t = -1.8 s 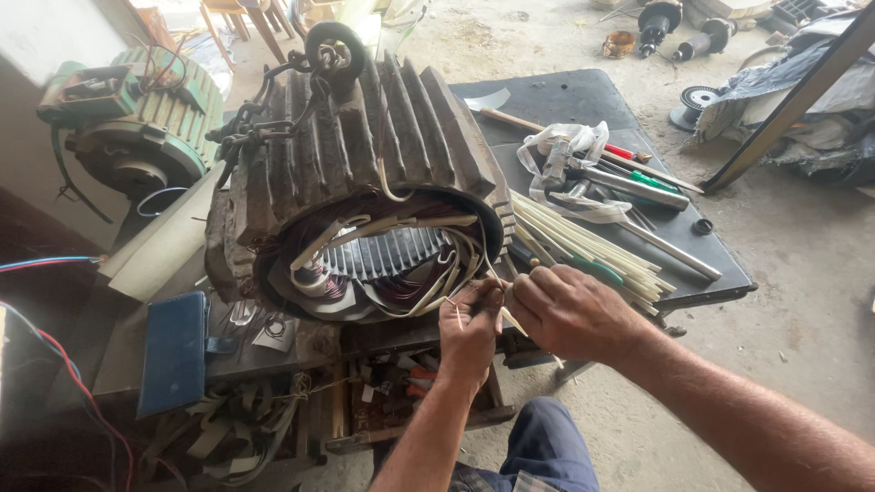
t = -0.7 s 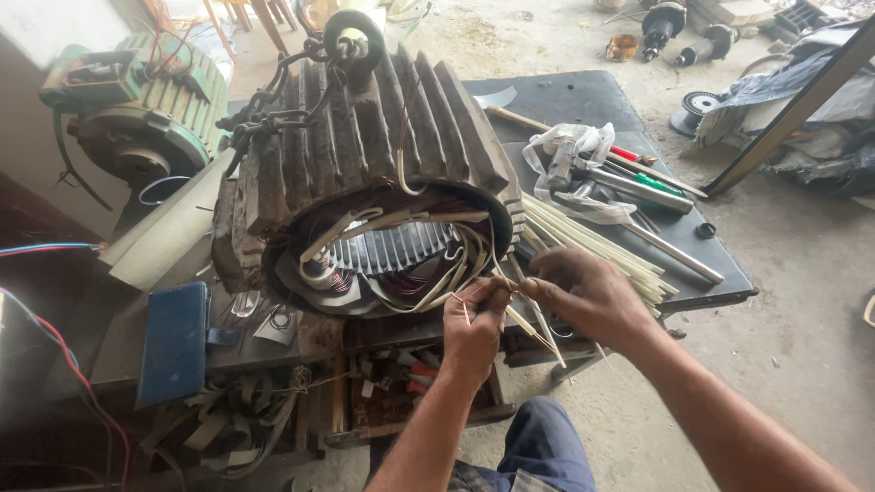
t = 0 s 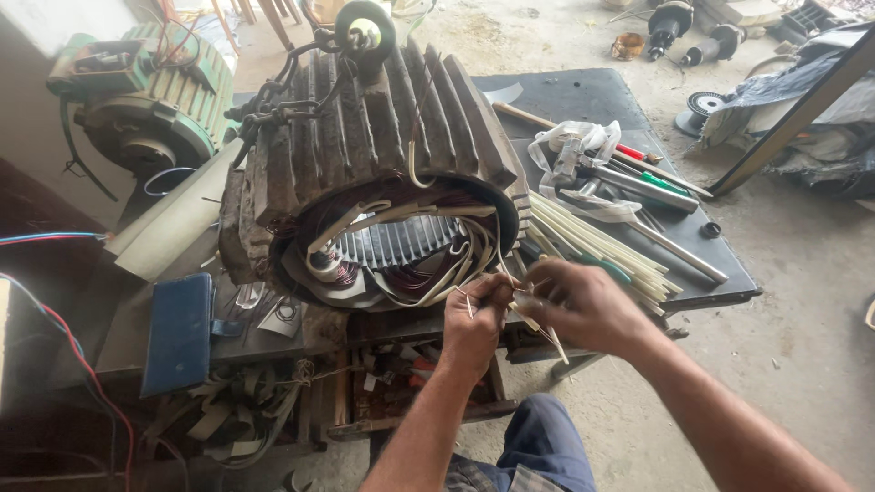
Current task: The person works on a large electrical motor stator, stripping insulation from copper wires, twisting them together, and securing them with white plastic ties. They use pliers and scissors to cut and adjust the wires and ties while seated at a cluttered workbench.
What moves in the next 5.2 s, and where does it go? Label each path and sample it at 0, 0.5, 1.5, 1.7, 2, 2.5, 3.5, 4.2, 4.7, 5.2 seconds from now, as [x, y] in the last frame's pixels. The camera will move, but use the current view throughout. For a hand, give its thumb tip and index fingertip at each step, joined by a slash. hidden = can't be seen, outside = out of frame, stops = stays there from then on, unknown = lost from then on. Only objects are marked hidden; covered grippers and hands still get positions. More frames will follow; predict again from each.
twisted copper lead with thick cream sleeve: [513, 283] [514, 283] [509, 291] [512, 295] [517, 308] [518, 303] [544, 288] hidden hidden hidden
left hand: [510, 287]/[517, 288] [512, 290]/[518, 291] [497, 299]/[503, 292] [498, 300]/[504, 292] [513, 314]/[502, 283] [497, 308]/[484, 298] [566, 371]/[553, 331] [540, 276]/[538, 247] [531, 282]/[531, 252] [499, 225]/[521, 217]
right hand: [523, 303]/[524, 278] [518, 305]/[523, 291] [533, 302]/[531, 284] [532, 312]/[535, 304] [538, 304]/[534, 293] [521, 287]/[539, 285] [578, 299]/[577, 304] [536, 262]/[542, 255] [478, 154]/[439, 119] [578, 264]/[567, 255]

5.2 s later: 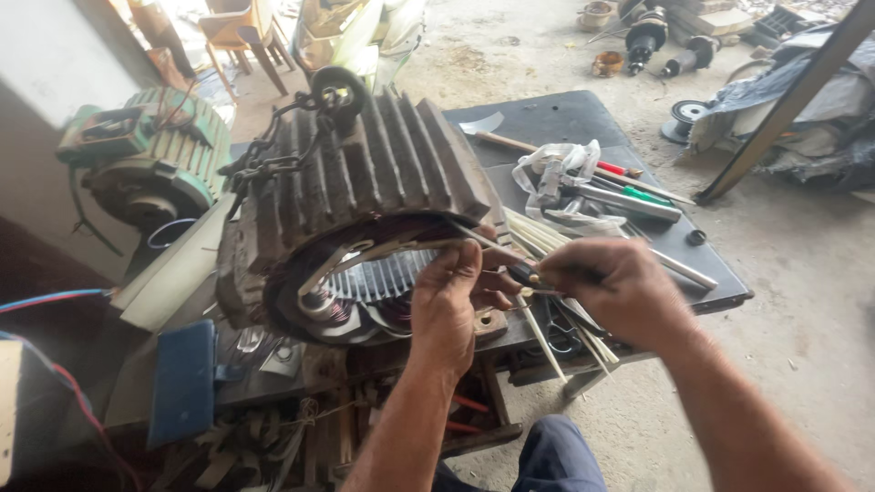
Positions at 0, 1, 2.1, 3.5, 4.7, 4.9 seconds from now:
twisted copper lead with thin white sleeve: [492, 246] [510, 269] [508, 259] stops
left hand: [471, 250]/[492, 239] [515, 287]/[515, 274] [513, 270]/[520, 260] [504, 273]/[506, 240] [501, 272]/[504, 248] [509, 271]/[503, 253]
right hand: [551, 280]/[540, 272] [534, 288]/[525, 281] [534, 285]/[518, 270] [511, 278]/[527, 279] [523, 253]/[529, 275] [521, 260]/[528, 270]

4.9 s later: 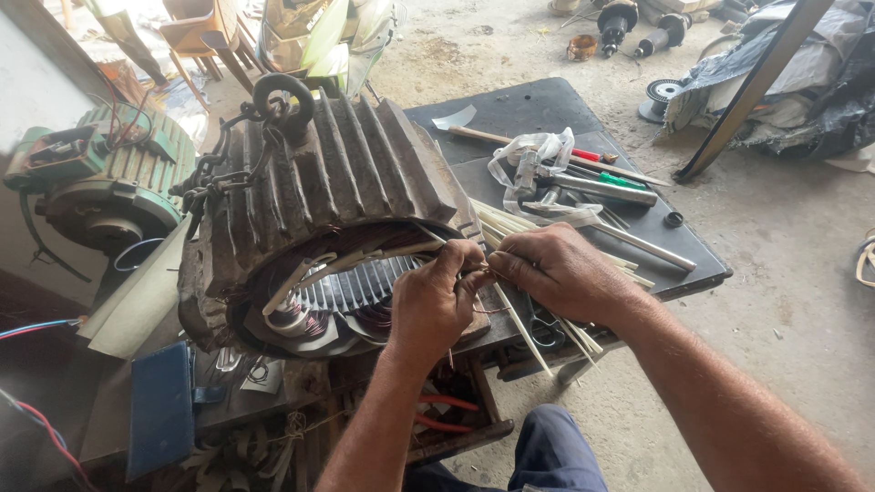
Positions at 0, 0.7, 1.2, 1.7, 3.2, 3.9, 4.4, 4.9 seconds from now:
twisted copper lead with thin white sleeve: [484, 262] [487, 262] [489, 271] [488, 273] [490, 277] [493, 278] [498, 276] [488, 275]
left hand: [484, 273]/[476, 255] [472, 274]/[487, 257] [475, 271]/[483, 265] [464, 277]/[484, 264] [468, 280]/[481, 268] [467, 279]/[483, 270] [475, 275]/[485, 265] [492, 360]/[496, 353]
right hand: [493, 263]/[502, 271] [490, 262]/[510, 273] [510, 247]/[496, 277] [501, 288]/[496, 272] [496, 280]/[503, 281] [521, 284]/[512, 275] [514, 298]/[511, 290] [577, 289]/[577, 281]

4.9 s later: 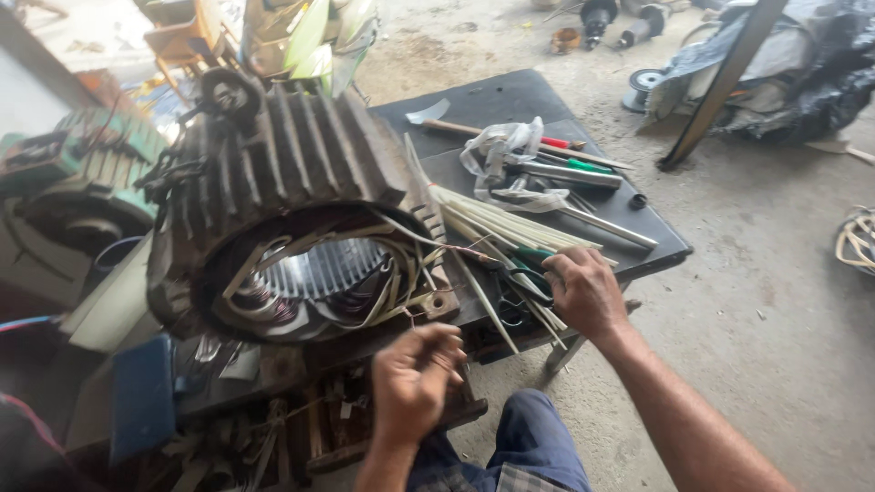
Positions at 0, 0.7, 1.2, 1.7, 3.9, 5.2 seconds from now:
red-handled pliers: [407, 397] [407, 397] [407, 397] [418, 390] hidden [494, 372]
left hand: [455, 342]/[460, 336] [415, 430]/[422, 434] [383, 474]/[382, 473] [407, 401]/[399, 381] [438, 327]/[433, 323] [411, 301]/[421, 302]
right hand: [546, 274]/[546, 267] [547, 231]/[558, 230] [512, 259]/[514, 253] [406, 472]/[405, 464] [483, 378]/[474, 359] [492, 406]/[495, 364]

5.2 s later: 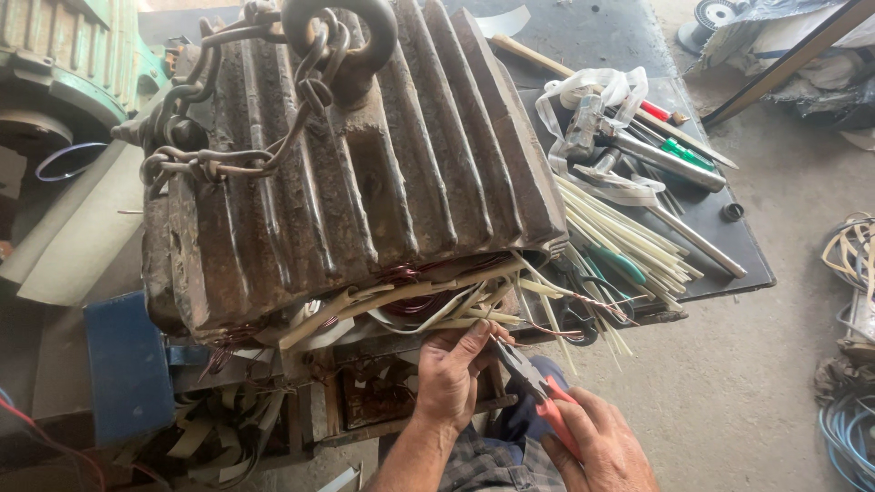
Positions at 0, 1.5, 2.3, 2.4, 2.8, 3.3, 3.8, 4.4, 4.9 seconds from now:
red-handled pliers: [540, 392] [551, 394] [545, 407] [547, 397] [550, 398] [544, 407] [560, 400] [584, 389] [582, 375]
right hand: [544, 441]/[549, 392] [571, 438]/[591, 386] [572, 481]/[562, 393] [574, 479]/[572, 381] [555, 433]/[573, 397] [571, 432]/[543, 428] [575, 453]/[563, 409] [597, 423]/[599, 383] [603, 410]/[605, 371]

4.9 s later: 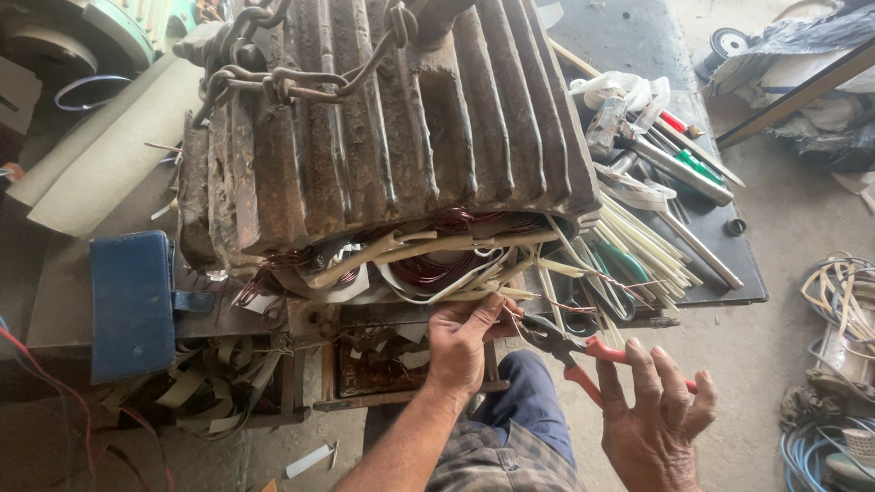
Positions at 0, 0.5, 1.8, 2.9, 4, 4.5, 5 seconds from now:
red-handled pliers: [581, 358] [570, 350] [546, 385] [567, 327] [544, 303] [550, 307] [592, 325]
left hand: [495, 298]/[506, 304] [496, 297]/[505, 299] [498, 300]/[504, 302] [519, 347]/[522, 340] [510, 331]/[516, 330] [506, 332]/[517, 333] [469, 328]/[470, 316]
right hand: [597, 393]/[604, 356] [595, 382]/[599, 345] [585, 403]/[561, 426] [602, 363]/[571, 327] [579, 330]/[534, 299] [574, 316]/[561, 294] [607, 358]/[595, 338]

